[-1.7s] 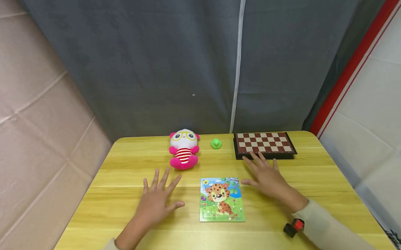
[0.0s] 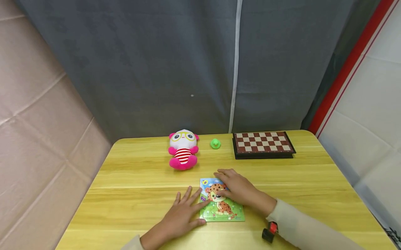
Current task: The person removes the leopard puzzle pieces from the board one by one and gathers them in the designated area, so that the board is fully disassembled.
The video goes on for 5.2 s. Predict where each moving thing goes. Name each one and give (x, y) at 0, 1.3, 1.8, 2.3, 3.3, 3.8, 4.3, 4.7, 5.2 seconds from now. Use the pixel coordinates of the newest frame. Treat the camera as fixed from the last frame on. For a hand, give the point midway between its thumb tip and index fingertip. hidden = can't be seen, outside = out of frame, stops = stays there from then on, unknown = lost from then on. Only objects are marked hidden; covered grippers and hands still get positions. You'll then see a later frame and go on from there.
leopard puzzle corner piece with yellow bird and ear: (208, 187) (209, 186) (208, 186) (209, 185) (208, 186) (208, 186) (210, 185) (213, 183) (219, 181)
right hand: (215, 184) (205, 189) (206, 189) (207, 188) (208, 185) (207, 184) (208, 182) (211, 180) (218, 178)

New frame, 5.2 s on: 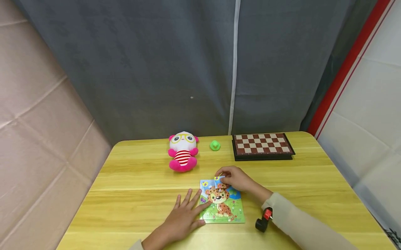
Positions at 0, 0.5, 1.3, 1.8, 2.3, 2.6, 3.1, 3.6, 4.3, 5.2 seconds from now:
leopard puzzle corner piece with yellow bird and ear: (219, 183) (230, 179) (245, 175) stops
right hand: (218, 179) (229, 175) (243, 171) (246, 171) (246, 172) (246, 172) (246, 172) (246, 172) (245, 172) (234, 177)

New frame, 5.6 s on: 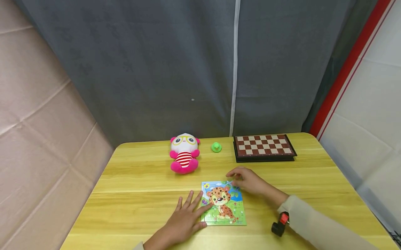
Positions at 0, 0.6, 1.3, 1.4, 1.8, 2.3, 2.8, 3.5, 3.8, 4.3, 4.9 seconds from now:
leopard puzzle edge piece with spotted forehead: (221, 190) (221, 190) (220, 190) (220, 189) (220, 189) (220, 188) (220, 188) (220, 188) (221, 187) (223, 185) (232, 183)
right hand: (229, 181) (217, 188) (214, 194) (214, 194) (214, 195) (215, 191) (215, 190) (216, 188) (217, 186) (219, 183) (231, 181)

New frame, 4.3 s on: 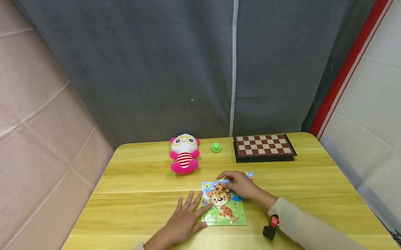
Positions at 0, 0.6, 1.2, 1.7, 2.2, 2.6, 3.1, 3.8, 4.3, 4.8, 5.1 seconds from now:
leopard puzzle edge piece with spotted forehead: (223, 185) (232, 183) (245, 180) (256, 178) (264, 176) stops
right hand: (219, 183) (231, 181) (244, 177) (255, 174) (261, 173) stops

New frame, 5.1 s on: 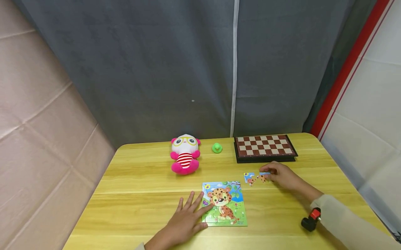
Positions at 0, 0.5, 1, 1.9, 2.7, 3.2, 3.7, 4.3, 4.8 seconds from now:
right hand: (263, 174) (259, 176) (250, 179) (233, 190) (228, 197) (228, 197) (228, 196) (228, 192) (230, 188)

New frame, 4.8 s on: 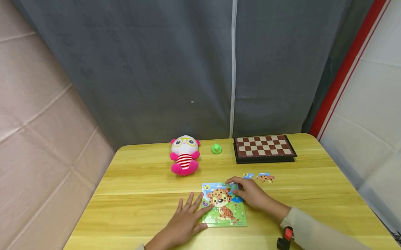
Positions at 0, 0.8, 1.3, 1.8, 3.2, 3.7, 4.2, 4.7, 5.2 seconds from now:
blue puzzle corner piece with green leaves: (233, 190) (238, 188) (250, 186) (262, 183) (283, 176) stops
right hand: (229, 188) (238, 187) (249, 184) (260, 181) (284, 173) stops

